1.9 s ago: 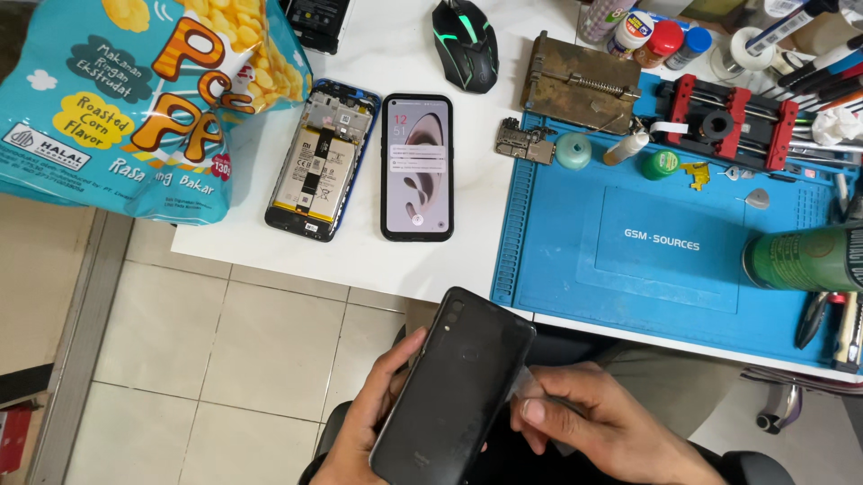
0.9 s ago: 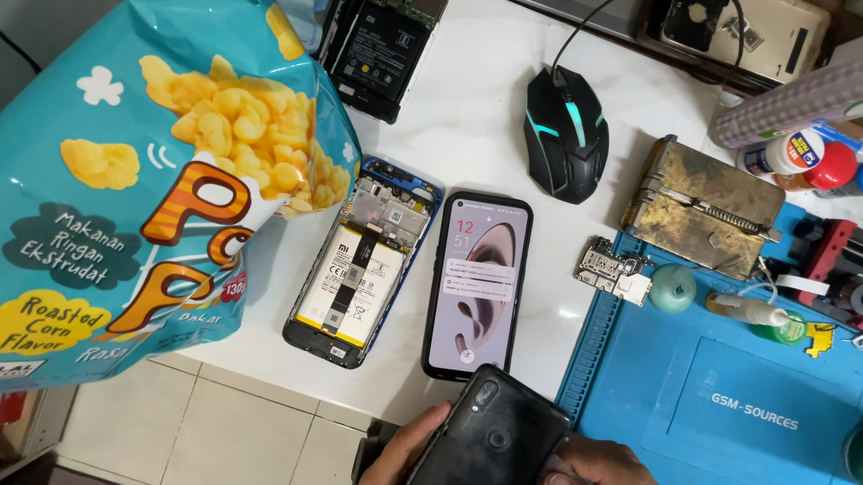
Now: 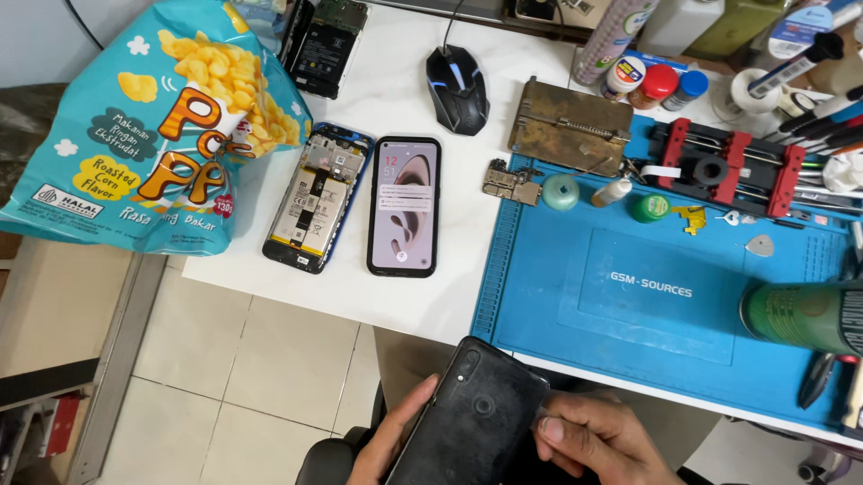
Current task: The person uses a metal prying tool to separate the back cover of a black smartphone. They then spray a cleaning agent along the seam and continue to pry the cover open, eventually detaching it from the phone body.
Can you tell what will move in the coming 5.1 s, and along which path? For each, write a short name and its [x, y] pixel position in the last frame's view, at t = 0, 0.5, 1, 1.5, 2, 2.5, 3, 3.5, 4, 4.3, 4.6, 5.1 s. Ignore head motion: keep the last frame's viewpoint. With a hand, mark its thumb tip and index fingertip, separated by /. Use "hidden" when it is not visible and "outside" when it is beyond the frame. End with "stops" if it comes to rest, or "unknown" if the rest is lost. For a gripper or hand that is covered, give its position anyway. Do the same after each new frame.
black smartphone with rear fingerprint sensor: [465, 428] [488, 446] [577, 433] [616, 398] [605, 420] [586, 436] [623, 422] [618, 413] [583, 384] [581, 386] [582, 386] [587, 393]
thin shiny prying strip: [542, 418] outside outside outside outside outside outside outside [707, 454] [706, 456] [704, 459] [718, 470]
green Relife spray can: [809, 315] [809, 315] [809, 315] [809, 315] [809, 315] [809, 315] [809, 315] outside [703, 460] [716, 468] [767, 460] outside
left hand: [429, 450]/[433, 388] [503, 472]/[475, 377] outside/[496, 361] [431, 239]/[382, 173] [446, 215]/[392, 157] outside/[574, 369] outside/[603, 338] [694, 452]/[623, 343] [652, 415]/[584, 332] [650, 414]/[584, 334] [648, 413]/[584, 333] [651, 426]/[586, 340]
right hand: [545, 427]/[547, 466] [651, 421]/[593, 390] [670, 412]/[642, 351] [725, 399]/[699, 340] [719, 424]/[695, 357] [697, 437]/[674, 359] outside outside outside/[704, 439] outside/[709, 428] outside/[809, 404] outside

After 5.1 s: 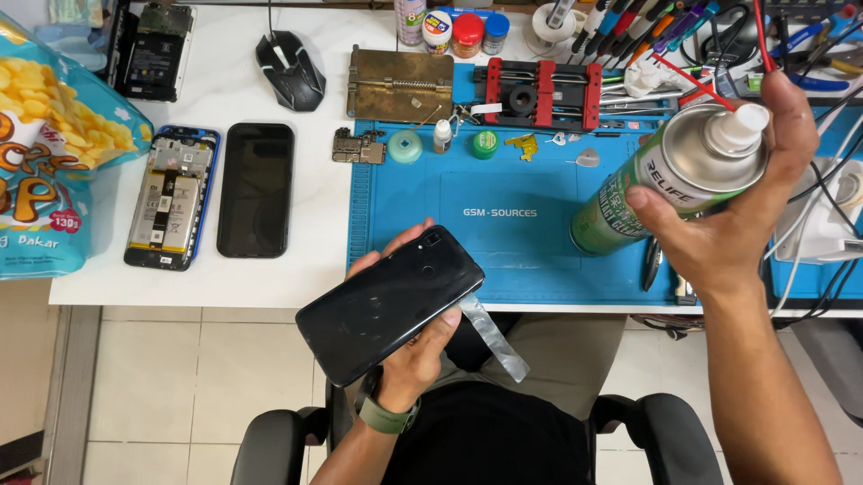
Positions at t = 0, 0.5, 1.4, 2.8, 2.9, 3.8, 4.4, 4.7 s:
black smartphone with rear fingerprint sensor: [390, 304] [407, 305] [406, 315] [406, 276] [406, 281] [409, 284] [402, 294] [396, 301]
thin shiny prying strip: [494, 338] [511, 342] [503, 320] [482, 348] [487, 347] [485, 339] [493, 344] [499, 339]
green Relife spray can: [667, 179] [688, 196] stops
left hand: [449, 319]/[384, 259] [467, 324]/[403, 260] [464, 335]/[405, 267] [428, 315]/[420, 236] [438, 333]/[429, 235] [466, 353]/[428, 231] [472, 364]/[419, 234] [414, 256]/[470, 283]
right hand: [642, 201]/[789, 100] [652, 372]/[684, 338] [519, 333]/[527, 369] [490, 357]/[490, 387] [494, 357]/[495, 388] [492, 350]/[490, 381] [501, 356]/[498, 387] [511, 348]/[509, 377]

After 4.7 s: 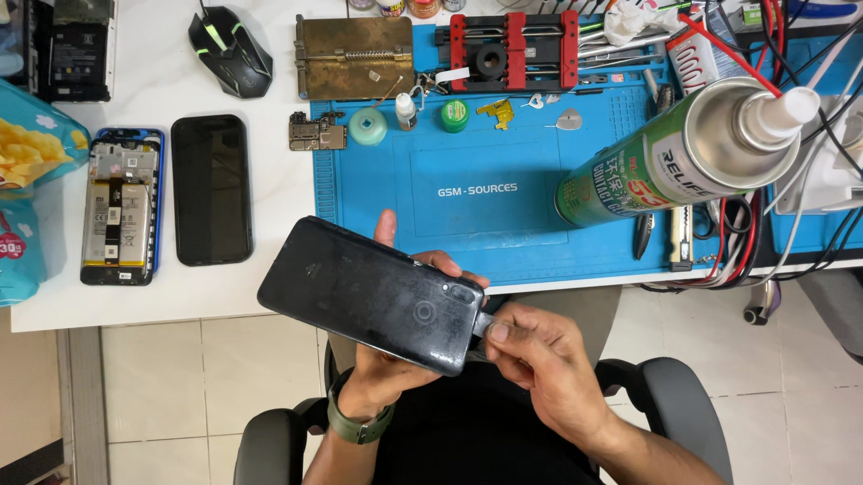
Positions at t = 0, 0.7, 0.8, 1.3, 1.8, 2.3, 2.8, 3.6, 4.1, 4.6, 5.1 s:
black smartphone with rear fingerprint sensor: [369, 295] [368, 299] [368, 301] [363, 297] [357, 300] [361, 278] [369, 279] [365, 291] [361, 302] [369, 299] [375, 298]
thin shiny prying strip: [484, 325] [487, 327] [488, 327] [471, 340] [501, 364] [500, 336] [497, 348] [506, 359] [506, 365] [521, 362] [488, 334]
green Relife spray can: [678, 155] [678, 155] [678, 155] [678, 155] [678, 155] [597, 294] [574, 346] [588, 348] [639, 132] [650, 179] [656, 172]
left hand: [387, 244]/[445, 270] [420, 323]/[385, 225] [422, 340]/[387, 227] [429, 382]/[383, 227] [419, 361]/[383, 230] [417, 338]/[375, 226] [412, 349]/[395, 223] [420, 359]/[375, 228] [427, 375]/[366, 236] [438, 374]/[376, 233] [440, 385]/[379, 233]
right hand: [496, 333]/[497, 362] [501, 338]/[506, 370] [503, 336]/[508, 366] [485, 361]/[464, 362] [792, 292]/[805, 253] [577, 347]/[574, 252] [562, 399]/[519, 319] [574, 402]/[533, 327] [620, 152]/outside [638, 249]/[775, 44] [499, 352]/[489, 353]

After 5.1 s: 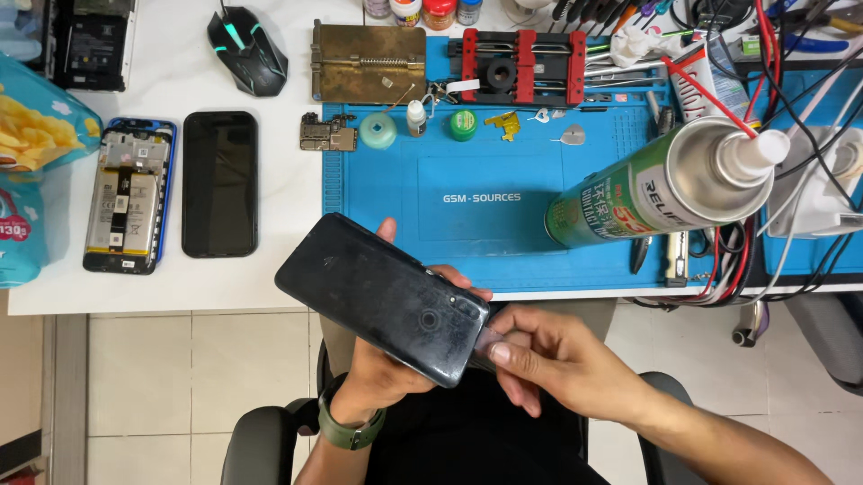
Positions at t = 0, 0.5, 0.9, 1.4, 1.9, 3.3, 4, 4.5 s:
black smartphone with rear fingerprint sensor: [382, 299] [389, 305] [381, 316] [381, 319] [383, 328] [362, 353] [364, 366] [361, 361]
thin shiny prying strip: [488, 342] [491, 359] [498, 347] [493, 355] [498, 350] [502, 355] [497, 351] [491, 360]
left hand: [442, 388]/[388, 237] [452, 389]/[395, 240] [455, 399]/[385, 247] [459, 393]/[380, 252] [412, 339]/[380, 255] [406, 390]/[349, 262] [364, 309]/[402, 283] [410, 372]/[354, 261]
right hand: [499, 360]/[488, 361] [505, 368]/[508, 394] [511, 356]/[514, 384] [505, 357]/[512, 382] [502, 360]/[506, 397] [518, 372]/[506, 399] [509, 363]/[500, 396] [500, 369]/[501, 406]

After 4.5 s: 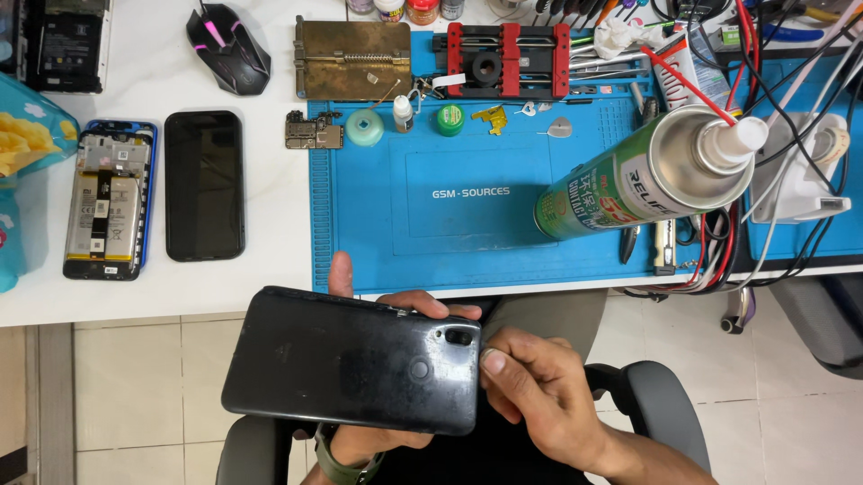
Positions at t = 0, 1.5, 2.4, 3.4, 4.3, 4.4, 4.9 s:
black smartphone with rear fingerprint sensor: [352, 360] [352, 308] [351, 318] [339, 328] [353, 339] [351, 342] [343, 343]
thin shiny prying strip: [484, 353] [506, 343] [511, 356] [500, 346] [473, 347] stops
green Relife spray can: [643, 176] [626, 336] [641, 307] [642, 164] stops
left hand: [402, 368]/[342, 258] [404, 355]/[371, 241] [413, 380]/[371, 246] [422, 381]/[354, 257] [424, 387]/[368, 257] [409, 374]/[369, 258] [411, 377]/[369, 256]
right hand: [493, 361]/[495, 399] [607, 383]/[585, 293] [610, 353]/[610, 242] [645, 343]/[682, 304] [484, 351]/[486, 379] [483, 350]/[489, 379] [482, 347]/[494, 377]

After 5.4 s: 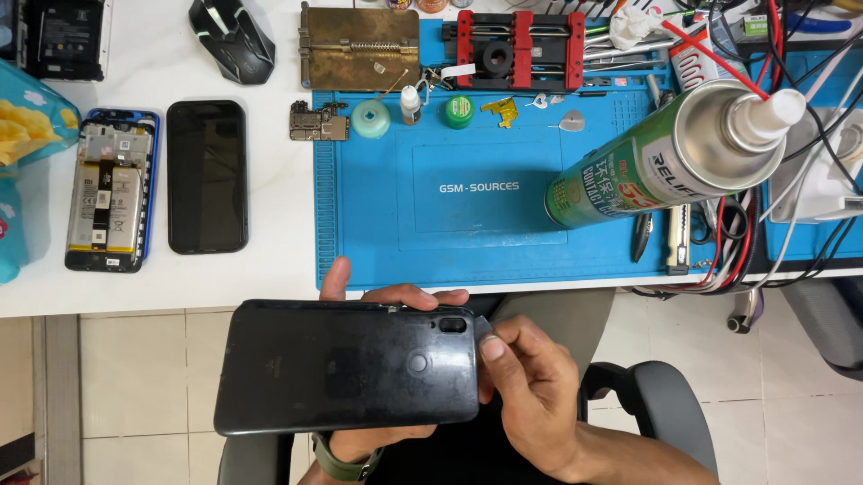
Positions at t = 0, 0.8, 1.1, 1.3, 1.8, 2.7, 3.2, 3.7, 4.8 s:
black smartphone with rear fingerprint sensor: [347, 366] [364, 355] [410, 362] [406, 343] [365, 299] [388, 306] [369, 339] [346, 324] [364, 326]
thin shiny prying strip: [483, 330] [482, 342] [484, 356] [491, 308] [496, 229] hidden hidden hidden [604, 163]
green Relife spray can: [665, 159] [665, 159] [665, 159] [665, 159] [665, 159] [665, 159] [525, 87] outside outside
black gaming mouse with LED lights: [232, 39] [232, 39] [232, 39] [232, 39] [232, 39] [232, 39] [232, 39] [232, 39] [192, 27]
left hand: [360, 351]/[338, 267] [411, 442]/[418, 272] [426, 456]/[471, 297] [437, 433]/[455, 276] [416, 354]/[375, 231] [417, 319]/[422, 298] [390, 355]/[389, 301] [353, 347]/[352, 318] [372, 344]/[367, 322]
right hand: [493, 347]/[487, 373] [494, 354]/[506, 383] [494, 362]/[516, 386] [505, 325]/[511, 343] [507, 244]/[518, 232] [764, 218]/[803, 149] [479, 163]/outside outside [172, 82]/[209, 15]

